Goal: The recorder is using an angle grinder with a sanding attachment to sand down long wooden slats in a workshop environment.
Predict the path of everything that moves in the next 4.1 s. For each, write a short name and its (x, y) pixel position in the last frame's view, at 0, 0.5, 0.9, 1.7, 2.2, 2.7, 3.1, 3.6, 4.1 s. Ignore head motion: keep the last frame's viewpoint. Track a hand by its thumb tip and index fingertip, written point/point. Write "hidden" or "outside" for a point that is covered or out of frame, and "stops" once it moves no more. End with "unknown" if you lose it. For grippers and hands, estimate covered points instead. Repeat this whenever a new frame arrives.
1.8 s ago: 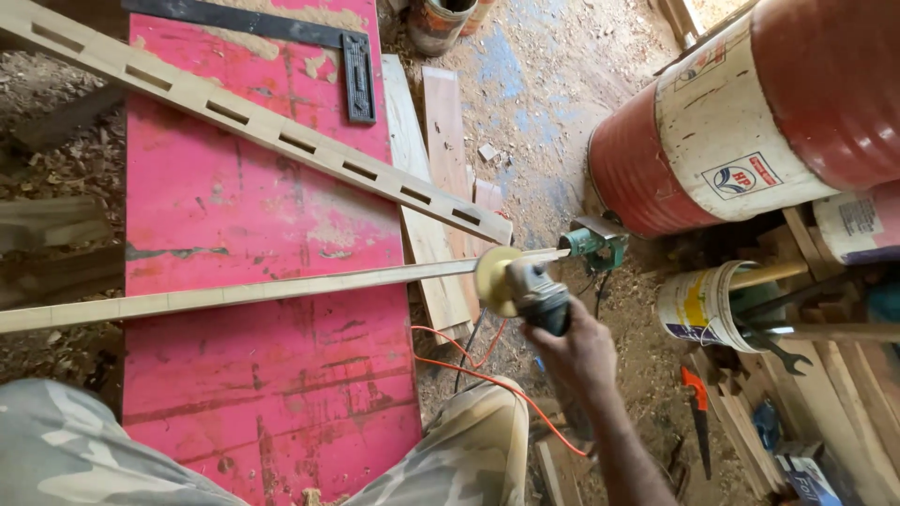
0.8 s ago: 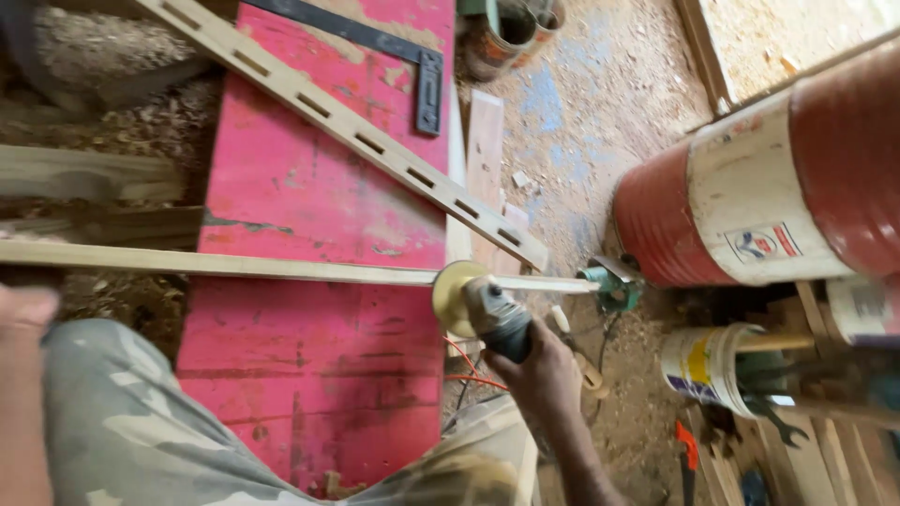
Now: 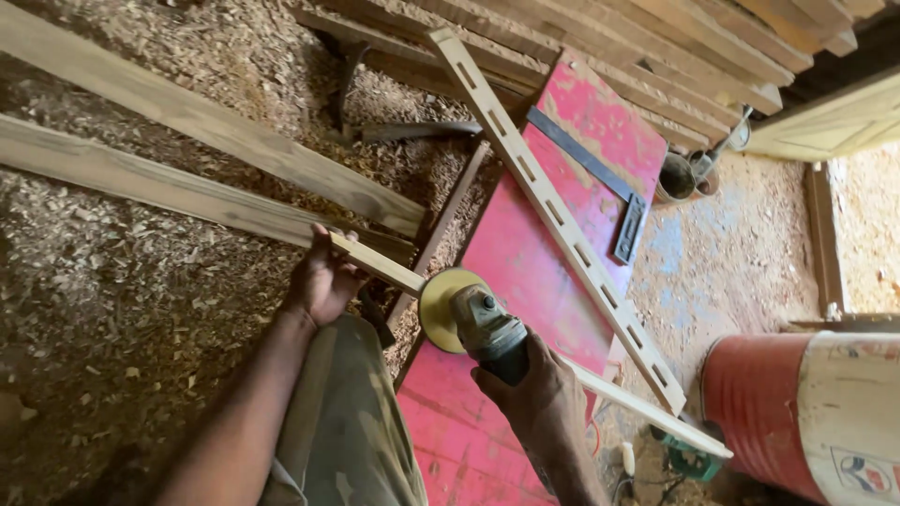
angle grinder with yellow sanding disc: (491, 335) (423, 288) (522, 348) outside outside (578, 421) (498, 342) (440, 305) (483, 330)
long slotted wooden slat with a knot: (499, 332) (512, 343) (509, 327) (508, 343) (522, 337) (531, 338) (534, 344) (523, 341) (525, 336)
left hand: (314, 226)/(340, 243) (318, 225)/(357, 234) (312, 221)/(346, 230) (353, 215)/(320, 221) (344, 226)/(345, 231) (364, 242)/(373, 225) (348, 262)/(374, 245) (371, 260)/(377, 251) (370, 266)/(374, 252)
right hand: (476, 372)/(517, 327) (410, 330)/(451, 276) (505, 387)/(545, 348) outside/(699, 505) outside (555, 452)/(593, 420) (481, 382)/(519, 341) (427, 346)/(466, 296) (467, 367)/(505, 320)

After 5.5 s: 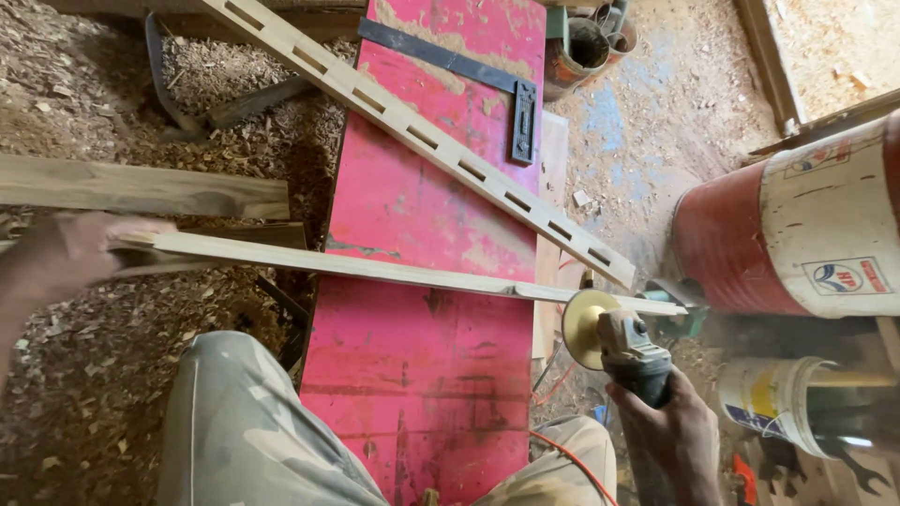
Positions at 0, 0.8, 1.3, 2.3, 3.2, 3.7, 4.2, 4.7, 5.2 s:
angle grinder with yellow sanding disc: (634, 360) (429, 310) (579, 330) (507, 322) (621, 333) (687, 354) (630, 336) (476, 347) (574, 335)
long slotted wooden slat with a knot: (408, 275) (441, 276) (447, 279) (390, 272) (389, 272) (379, 274) (370, 275) (393, 276) (390, 278)
left hand: (151, 269)/(146, 230) (227, 263)/(268, 259) (213, 263)/(258, 254) (255, 260)/(312, 253) (216, 258)/(268, 239) unknown
right hand: (611, 388)/(639, 369) (427, 357)/(464, 300) (566, 362)/(596, 339) (500, 362)/(533, 315) (605, 361)/(633, 338) (669, 372)/(691, 368) (621, 364)/(646, 346) (476, 400)/(508, 336) (563, 369)/(596, 363)

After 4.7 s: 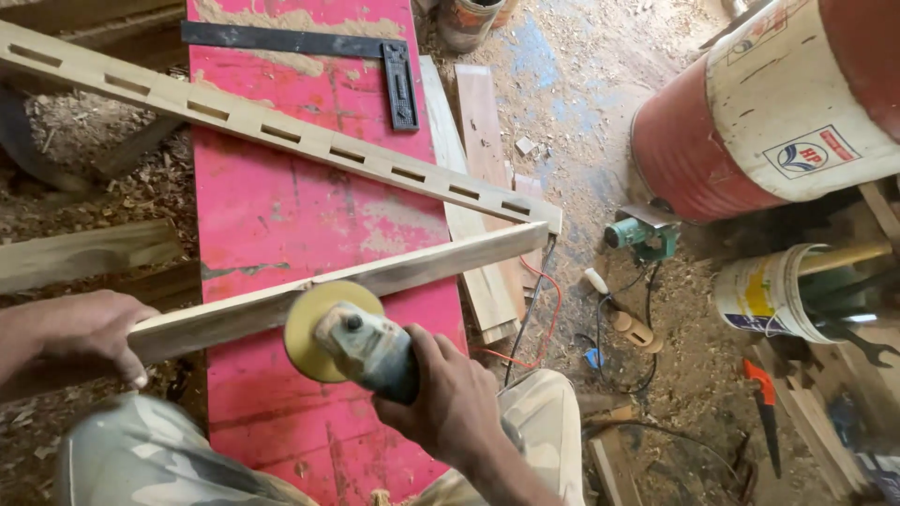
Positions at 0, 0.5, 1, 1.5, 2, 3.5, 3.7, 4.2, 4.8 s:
angle grinder with yellow sanding disc: (371, 353) (493, 309) (422, 312) (498, 285) (413, 293) (385, 309) (351, 311) (248, 321) (208, 314)
long slotted wooden slat with a knot: (330, 287) (313, 293) (304, 293) (296, 300) (335, 295) (357, 280) (340, 284) (342, 285) (328, 290)
left hand: (140, 374)/(169, 334) (151, 359)/(181, 309) (151, 357)/(177, 304) (169, 357)/(185, 298) (117, 378)/(131, 323) (141, 339)/(131, 282) (124, 326)/(107, 278) (112, 294)/(148, 286) (100, 295)/(140, 289)
right hand: (379, 409)/(407, 332) (484, 349)/(523, 332) (415, 357)/(447, 318) (484, 321)/(524, 304) (406, 332)/(449, 300) (376, 348)/(402, 291) (347, 358)/(382, 310) (252, 366)/(281, 309) (215, 366)/(244, 306)

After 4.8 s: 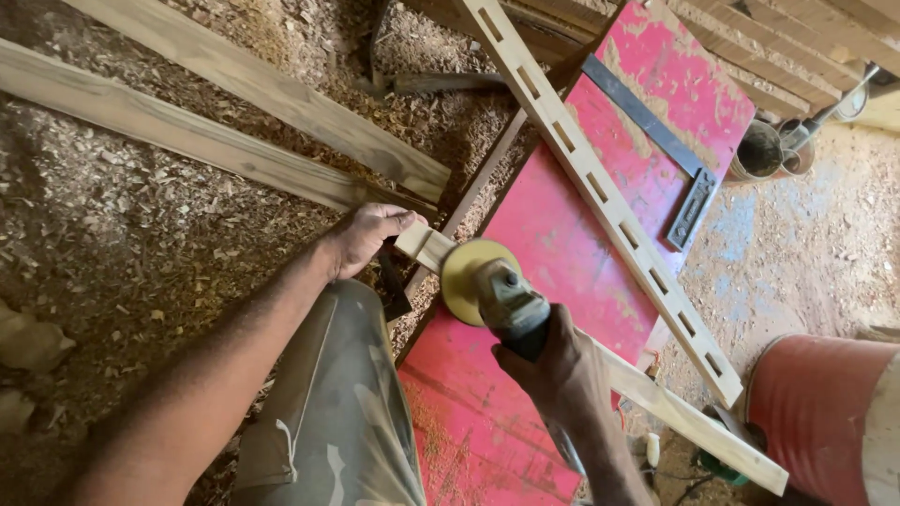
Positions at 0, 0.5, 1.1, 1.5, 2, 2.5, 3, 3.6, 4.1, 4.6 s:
angle grinder with yellow sanding disc: (515, 309) (517, 312) (512, 319) (557, 353) (609, 393) (659, 433) (711, 480) (646, 426) (546, 339) (520, 323)
left hand: (413, 216)/(425, 225) (412, 216)/(425, 226) (416, 211)/(422, 224) (429, 217)/(423, 220) (437, 221)/(427, 226) (433, 220)/(428, 226) (432, 214)/(424, 219) (434, 217)/(426, 218) (430, 212)/(441, 228) (426, 209)/(436, 228)
right hand: (499, 354)/(542, 323) (498, 354)/(544, 326) (498, 359)/(539, 331) (539, 392)/(579, 368) (591, 430)/(630, 416) (641, 463)/(676, 451) (691, 501)/(720, 502) (626, 455)/(666, 442) (532, 381)/(572, 358) (502, 365)/(541, 339)

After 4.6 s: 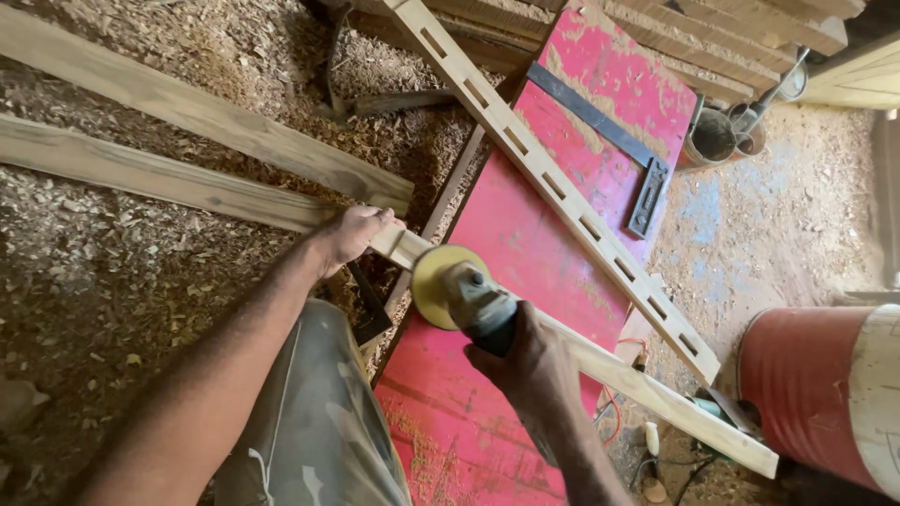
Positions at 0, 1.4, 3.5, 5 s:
angle grinder with yellow sanding disc: (482, 309) outside hidden (469, 284)
long slotted wooden slat with a knot: (551, 333) (486, 307) (521, 312) (552, 325)
left hand: (387, 213)/(401, 231) (334, 182)/(327, 189) (332, 194)/(327, 194) (396, 215)/(412, 227)
right hand: (468, 352)/(505, 323) outside unknown

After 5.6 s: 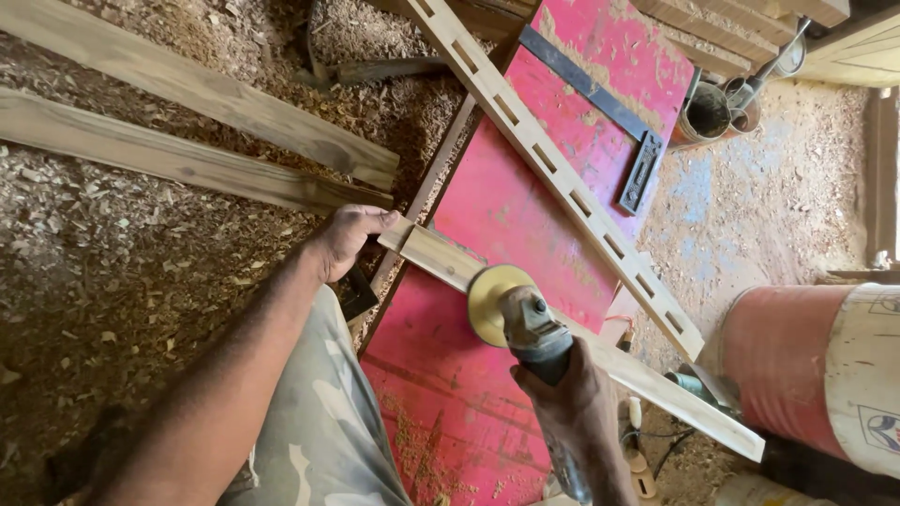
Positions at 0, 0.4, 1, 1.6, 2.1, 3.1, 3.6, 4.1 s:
angle grinder with yellow sanding disc: (536, 336) (463, 294) (555, 341) (626, 383) (681, 416) (724, 469) (737, 482) (661, 402)
long slotted wooden slat with a knot: (548, 320) (549, 323) (558, 316) (558, 322) (551, 319) hidden hidden (450, 266)
left hand: (393, 211)/(405, 217) (392, 215)/(408, 227) (396, 211)/(394, 216) (399, 212)/(396, 208) (398, 207)/(391, 205) unknown
right hand: (512, 366)/(551, 343) (454, 338)/(491, 304) (538, 375)/(574, 349) (607, 412)/(639, 397) (664, 440)/(691, 439) (706, 480)/(720, 486) (719, 493)/(729, 498) (648, 427)/(677, 419)

